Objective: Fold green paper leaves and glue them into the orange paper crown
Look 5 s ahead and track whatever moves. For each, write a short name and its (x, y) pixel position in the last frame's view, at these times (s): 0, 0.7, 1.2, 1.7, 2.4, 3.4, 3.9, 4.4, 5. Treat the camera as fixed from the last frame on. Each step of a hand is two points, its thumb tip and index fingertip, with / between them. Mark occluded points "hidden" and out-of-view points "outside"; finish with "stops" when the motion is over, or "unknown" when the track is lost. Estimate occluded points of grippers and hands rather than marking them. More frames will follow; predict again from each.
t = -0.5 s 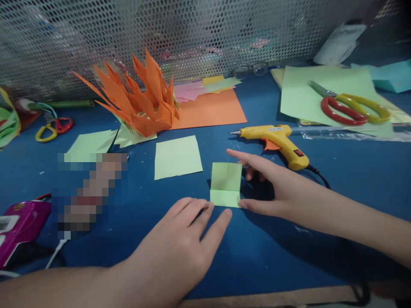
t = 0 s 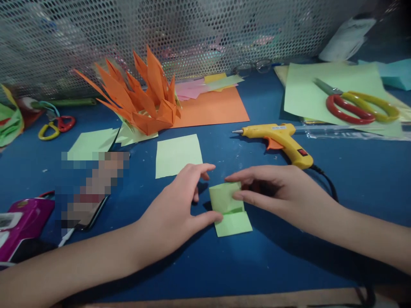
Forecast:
left hand: (218, 212)/(214, 173) (219, 207)/(216, 210) (220, 204)/(221, 202) (213, 203)/(221, 206) (212, 197)/(216, 199) (212, 201)/(219, 198) (226, 238)/(230, 222) (207, 206)/(198, 197) (172, 163)/(138, 150)
right hand: (234, 193)/(225, 184) (243, 197)/(237, 203) (234, 192)/(223, 189) (245, 207)/(237, 211) (238, 194)/(233, 197) (246, 202)/(230, 202) (249, 204)/(233, 203) (250, 207)/(232, 204) (253, 206)/(231, 204)

